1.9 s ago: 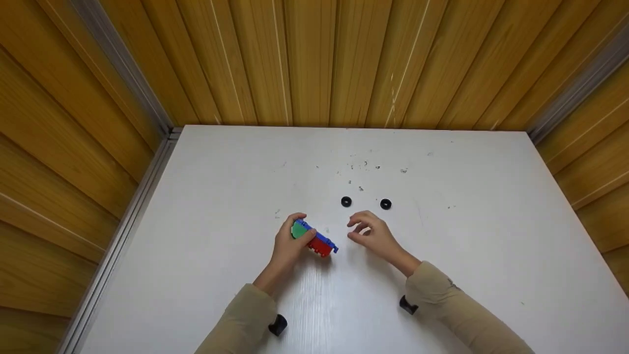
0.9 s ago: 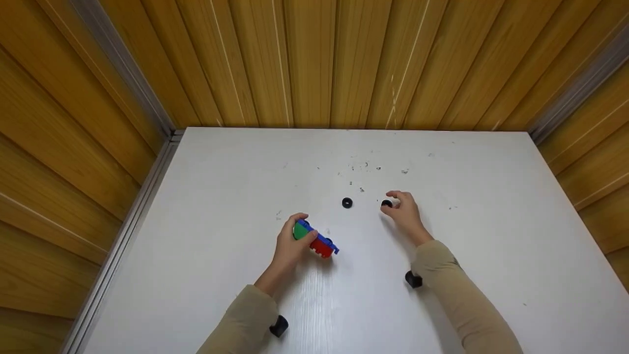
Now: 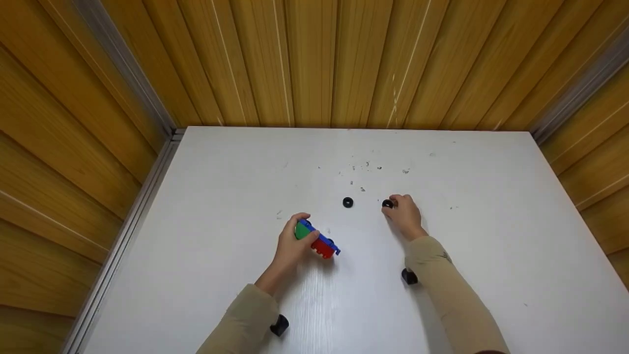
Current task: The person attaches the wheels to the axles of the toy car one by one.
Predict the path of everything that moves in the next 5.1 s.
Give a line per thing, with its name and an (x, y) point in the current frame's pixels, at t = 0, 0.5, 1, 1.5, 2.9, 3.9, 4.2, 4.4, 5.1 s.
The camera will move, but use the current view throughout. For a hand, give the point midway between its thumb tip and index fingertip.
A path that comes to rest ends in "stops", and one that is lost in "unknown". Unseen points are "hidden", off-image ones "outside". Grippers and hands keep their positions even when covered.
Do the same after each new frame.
black toy wheel: (387, 205) (388, 204) (388, 206) (392, 208) (368, 217) (356, 229) (350, 234) (348, 238) (341, 242)
right hand: (392, 206) (392, 208) (392, 210) (396, 212) (371, 221) (358, 234) (354, 240) (351, 242) (343, 248)

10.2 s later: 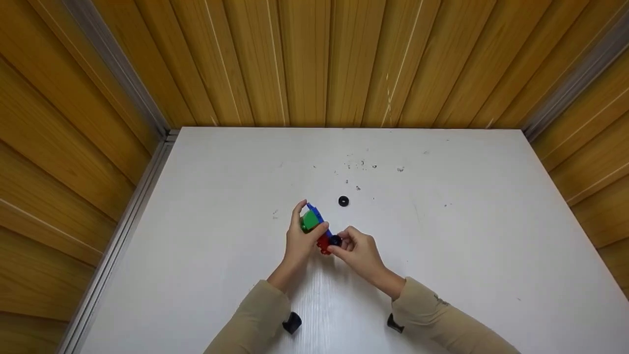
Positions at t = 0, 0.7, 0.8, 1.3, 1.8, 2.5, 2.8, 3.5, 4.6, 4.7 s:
green, red and blue toy car: (318, 231) (317, 232) (316, 232) (310, 230) (306, 228) stops
black toy wheel: (335, 241) (332, 244) (330, 243) (323, 242) (320, 240) stops
left hand: (322, 214) (321, 215) (320, 215) (313, 213) (308, 212) stops
right hand: (337, 248) (334, 250) (334, 249) (341, 232) (349, 209) (353, 206) (353, 207) (348, 205) (346, 211) (347, 211)

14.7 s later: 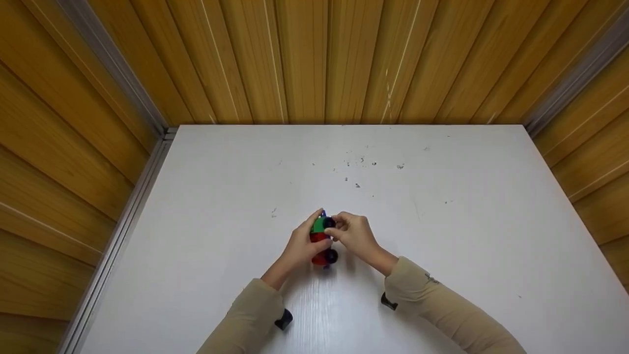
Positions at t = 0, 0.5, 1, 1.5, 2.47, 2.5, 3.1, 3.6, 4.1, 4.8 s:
green, red and blue toy car: (320, 241) (319, 239) (316, 235) (316, 233) (322, 231) (323, 231) (336, 226) (339, 227) (341, 227) (347, 214)
black toy wheel: (331, 256) (331, 254) (329, 248) (330, 244) (337, 232) (337, 232) (353, 220) (353, 218) (353, 218) (358, 206)
black toy wheel: (329, 223) (326, 222) (322, 218) (318, 215) (317, 211) (316, 211) (325, 209) (327, 213) (326, 217) (333, 206)
left hand: (333, 227) (330, 225) (326, 222) (321, 219) (325, 216) (325, 217) (330, 219) (331, 226) (331, 230) (337, 217)
right hand: (332, 230) (336, 229) (342, 238) (337, 249) (334, 250) (335, 249) (349, 236) (357, 233) (361, 231) (367, 217)

